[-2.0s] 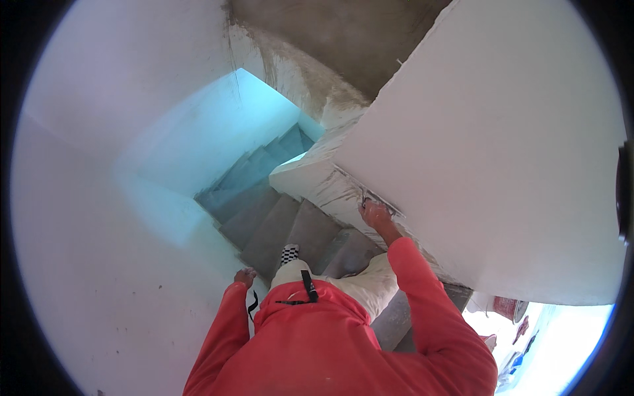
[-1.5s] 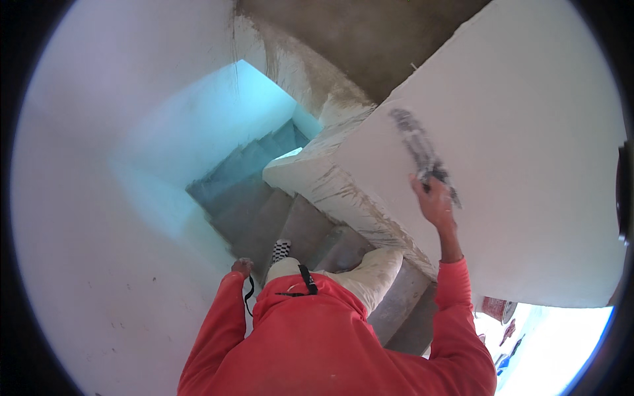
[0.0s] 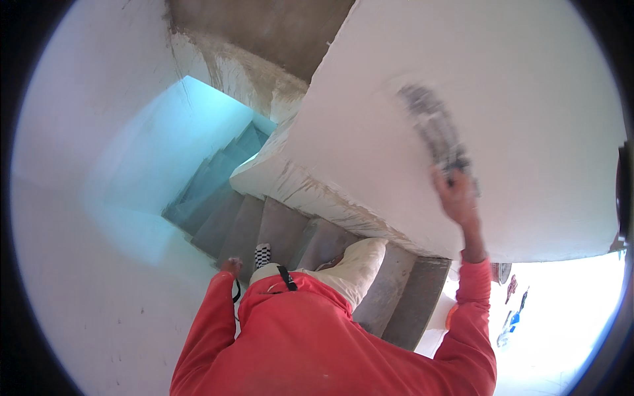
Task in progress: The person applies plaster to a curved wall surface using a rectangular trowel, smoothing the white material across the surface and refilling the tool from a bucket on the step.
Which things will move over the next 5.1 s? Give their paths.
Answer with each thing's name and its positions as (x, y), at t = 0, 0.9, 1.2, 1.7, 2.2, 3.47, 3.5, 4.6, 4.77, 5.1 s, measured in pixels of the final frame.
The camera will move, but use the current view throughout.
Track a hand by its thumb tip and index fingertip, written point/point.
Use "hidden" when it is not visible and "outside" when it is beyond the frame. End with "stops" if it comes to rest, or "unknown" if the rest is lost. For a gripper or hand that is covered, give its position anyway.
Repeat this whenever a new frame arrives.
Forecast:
rectangular plastering trowel: (440, 137) (427, 293) (418, 307) (406, 330) (377, 356) (394, 326) (392, 324) (385, 308) (382, 313) (393, 291)
orange plaster bucket: (452, 317) (452, 317) (452, 317) (452, 317) (470, 321) (390, 306) stops
left hand: (238, 261)/(238, 260) (223, 257)/(226, 254) (249, 230)/(250, 227) (390, 273)/(384, 269) (469, 317)/(464, 314) (382, 296)/(384, 293) (382, 296)/(383, 292) (385, 284)/(387, 281) (384, 284)/(386, 279) (329, 249)/(330, 243)
right hand: (440, 179)/(442, 168) (438, 295)/(427, 301) (424, 314)/(411, 322) (407, 338)/(397, 341) (375, 363)/(367, 361) (398, 337)/(391, 327) (396, 333)/(390, 323) (383, 308)/(384, 306) (376, 300)/(378, 302) (392, 301)/(393, 291)

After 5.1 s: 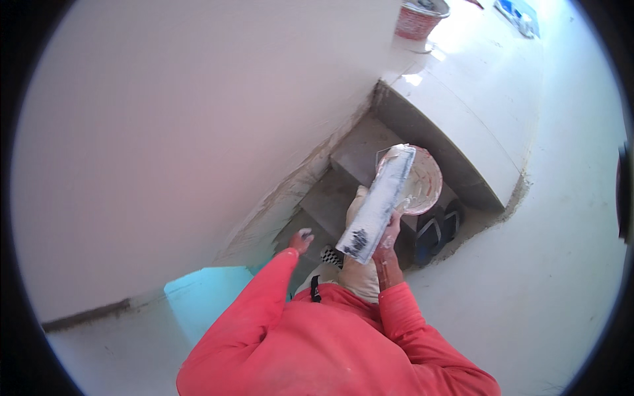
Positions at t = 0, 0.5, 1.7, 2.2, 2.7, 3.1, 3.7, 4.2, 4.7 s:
rectangular plastering trowel: (377, 203) (288, 241) (267, 213) (245, 198) (213, 204) (255, 227) (228, 228) (204, 251) (240, 239)
left hand: (314, 236)/(310, 229) (286, 317)/(285, 313) (321, 317)/(320, 315) (331, 314)/(330, 313) (334, 313)/(333, 312) (335, 316)/(333, 315) (334, 318)/(333, 317) (336, 320)/(336, 319) (339, 321)/(337, 319)
right hand: (392, 210)/(379, 203) (300, 267)/(308, 264) (278, 222)/(273, 207) (264, 215)/(266, 196) (237, 223)/(247, 208) (270, 230)/(265, 216) (245, 239)/(246, 226) (221, 262)/(222, 247) (252, 248)/(249, 234)

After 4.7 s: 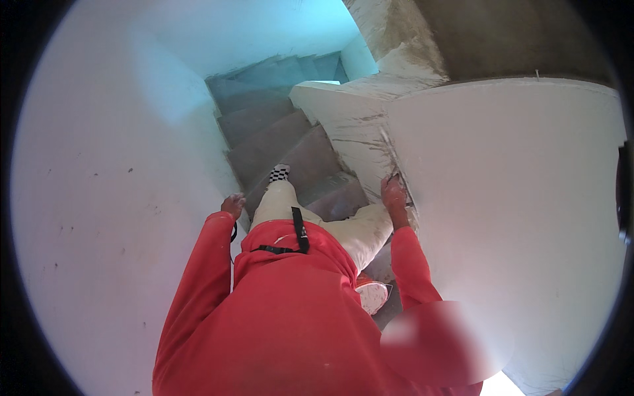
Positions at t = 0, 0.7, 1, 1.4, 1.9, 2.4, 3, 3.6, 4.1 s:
rectangular plastering trowel: (398, 168) (400, 144) (444, 153) (403, 152) (491, 184) (408, 195) (406, 201) (461, 208) (406, 224)
left hand: (243, 200)/(241, 194) (244, 202)/(241, 197) (245, 206)/(241, 202) (243, 202)/(241, 197) (243, 201)/(239, 196) (225, 204)/(223, 200) (237, 191)/(233, 186) (238, 190)/(235, 186) (221, 187)/(218, 182)
right hand: (387, 177)/(395, 177) (384, 155)/(392, 159) (417, 164)/(420, 173) (389, 160)/(397, 165) (454, 195)/(449, 205) (399, 203)/(403, 210) (397, 210)/(403, 209) (446, 216)/(448, 220) (396, 222)/(400, 225)

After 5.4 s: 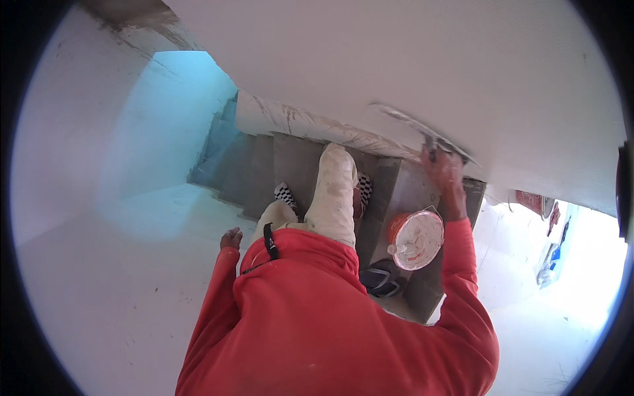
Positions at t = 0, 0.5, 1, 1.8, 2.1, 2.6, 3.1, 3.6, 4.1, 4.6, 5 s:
rectangular plastering trowel: (426, 134) (391, 151) (444, 149) (404, 125) (431, 144) (426, 133) (388, 147) (473, 92) (421, 135) hidden outside
left hand: (240, 233)/(237, 229) (230, 233)/(227, 230) (239, 227)/(237, 223) (241, 231)/(238, 227) (245, 228)/(242, 224) (243, 232)/(240, 229) (238, 234)/(236, 231) (247, 212)/(246, 210) (260, 208)/(257, 203) (254, 226)/(253, 220) (252, 215)/(247, 212)
right hand: (425, 148)/(434, 153) (386, 160)/(394, 157) (432, 156)/(439, 154) (397, 137)/(406, 139) (414, 150)/(422, 152) (421, 149)/(431, 154) (382, 157)/(393, 160) (468, 130)/(475, 126) (415, 155)/(412, 143) (566, 88)/(553, 88) (332, 27)/(330, 50)

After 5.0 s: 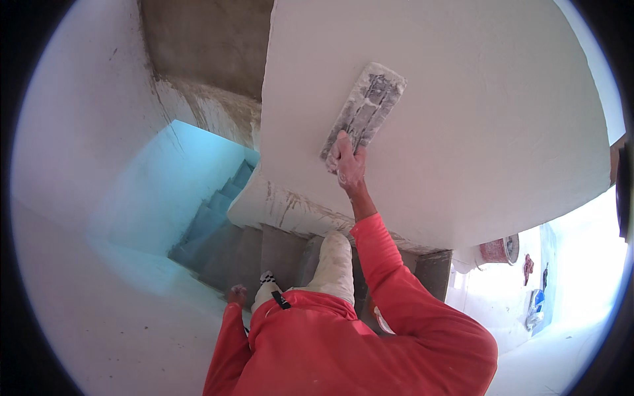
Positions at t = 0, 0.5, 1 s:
rectangular plastering trowel: (364, 113) (414, 206) (367, 191)
left hand: (244, 289)/(240, 286) (241, 310)/(242, 307) (244, 281)/(244, 282)
right hand: (347, 135)/(343, 149) (405, 234)/(414, 232) (363, 207)/(373, 202)

